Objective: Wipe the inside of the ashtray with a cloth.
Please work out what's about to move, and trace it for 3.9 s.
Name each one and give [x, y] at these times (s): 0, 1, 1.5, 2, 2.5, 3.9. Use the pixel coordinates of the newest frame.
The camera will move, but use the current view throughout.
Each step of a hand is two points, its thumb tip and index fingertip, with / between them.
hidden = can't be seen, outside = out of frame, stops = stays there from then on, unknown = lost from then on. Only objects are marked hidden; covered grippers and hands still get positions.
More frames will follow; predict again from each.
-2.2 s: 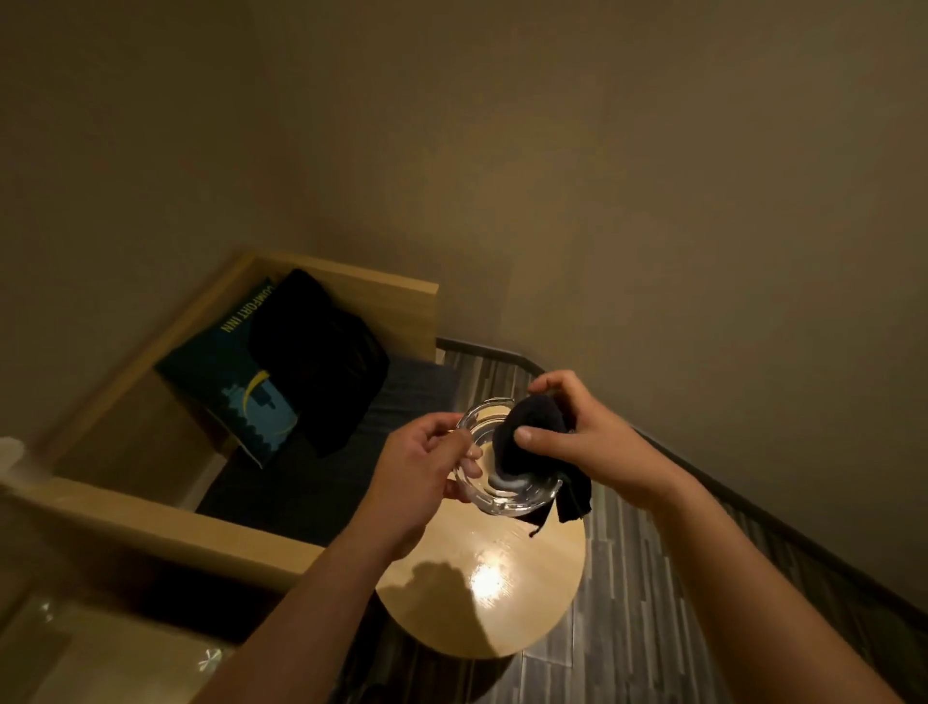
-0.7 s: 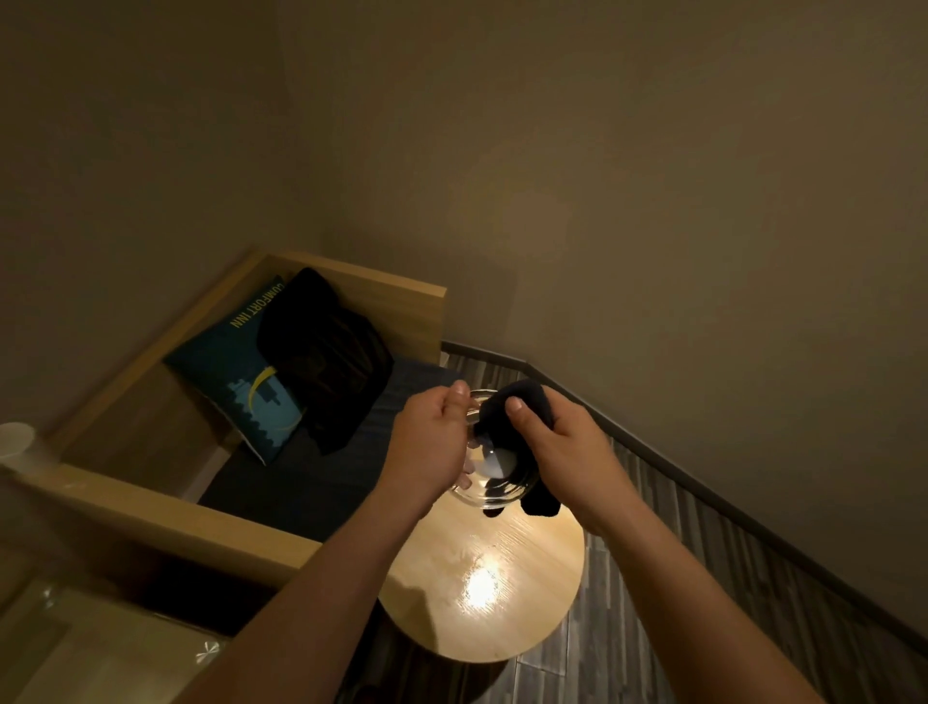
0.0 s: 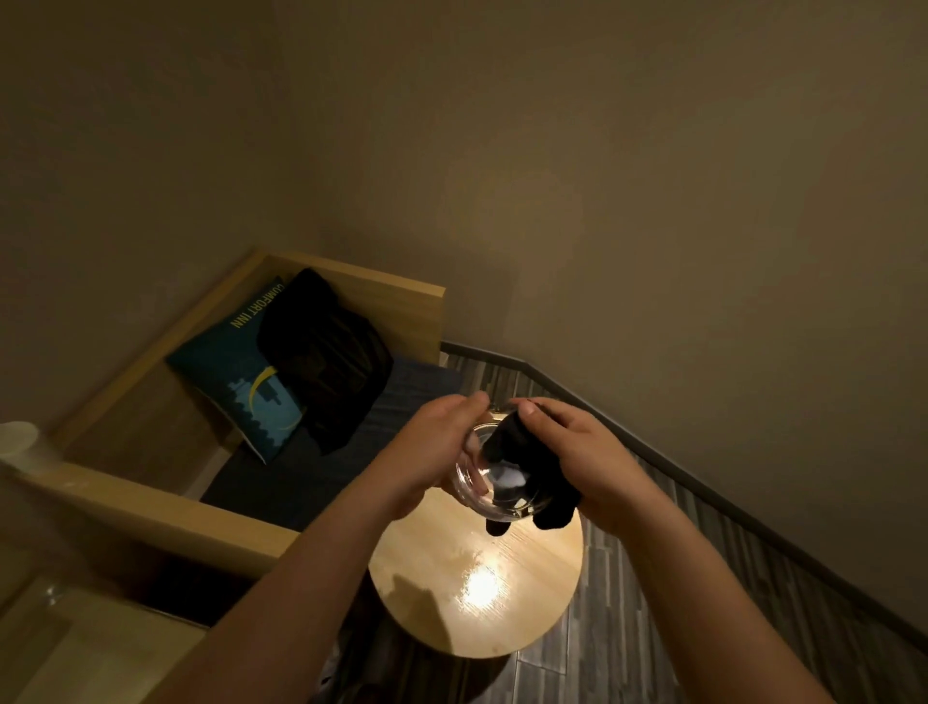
clear glass ashtray: [503, 463] [492, 440] [492, 465] [493, 453] [484, 448] [467, 464]
dark cloth: [532, 467] [510, 465] [524, 464] [524, 461] [500, 470] [469, 497]
left hand: [478, 394]/[494, 421] [453, 395]/[476, 415] [484, 397]/[498, 436] [471, 400]/[496, 423] [447, 408]/[471, 422] [450, 431]/[480, 436]
right hand: [524, 403]/[505, 412] [530, 415]/[515, 412] [508, 411]/[492, 411] [523, 411]/[510, 414] [521, 428]/[515, 409] [464, 452]/[459, 445]

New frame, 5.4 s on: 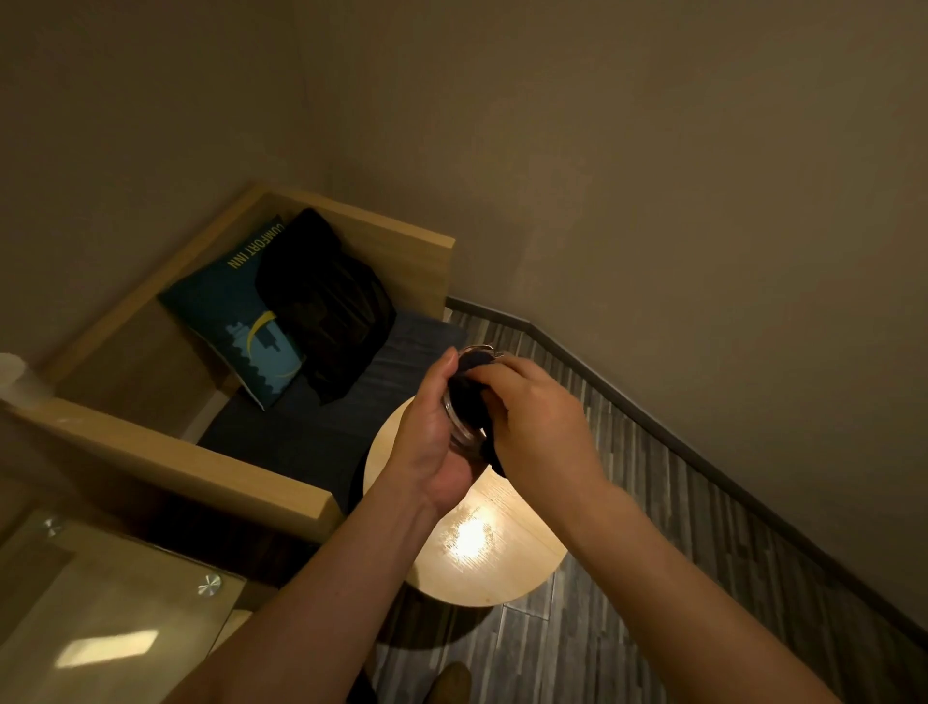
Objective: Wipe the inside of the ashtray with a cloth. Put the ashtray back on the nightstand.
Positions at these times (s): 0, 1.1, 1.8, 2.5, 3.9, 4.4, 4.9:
clear glass ashtray: [470, 404] [477, 444] [400, 480] [380, 502] outside outside outside
dark cloth: [476, 402] [529, 459] [474, 504] [435, 539] hidden hidden hidden
left hand: [454, 359]/[491, 364] [461, 392]/[490, 403] [379, 455]/[408, 449] [349, 474]/[387, 468] outside unknown
right hand: [479, 407]/[462, 367] [536, 414]/[535, 406] [482, 494]/[479, 481] [432, 502]/[426, 494] outside outside outside

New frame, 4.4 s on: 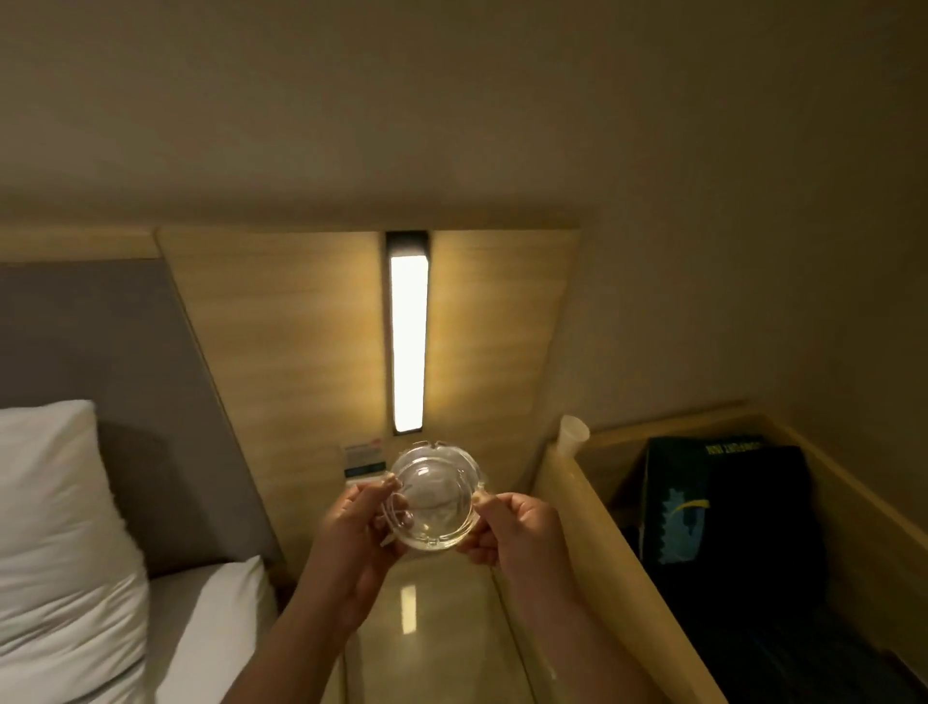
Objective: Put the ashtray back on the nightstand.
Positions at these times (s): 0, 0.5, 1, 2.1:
clear glass ashtray: [434, 495] [304, 479] [335, 541] [338, 556]
left hand: [400, 488]/[403, 487] [272, 473]/[278, 476] [310, 541]/[318, 544] [315, 555]/[314, 564]
right hand: [475, 501]/[471, 523] [336, 475]/[335, 491] [360, 535]/[359, 546] [356, 555]/[357, 567]

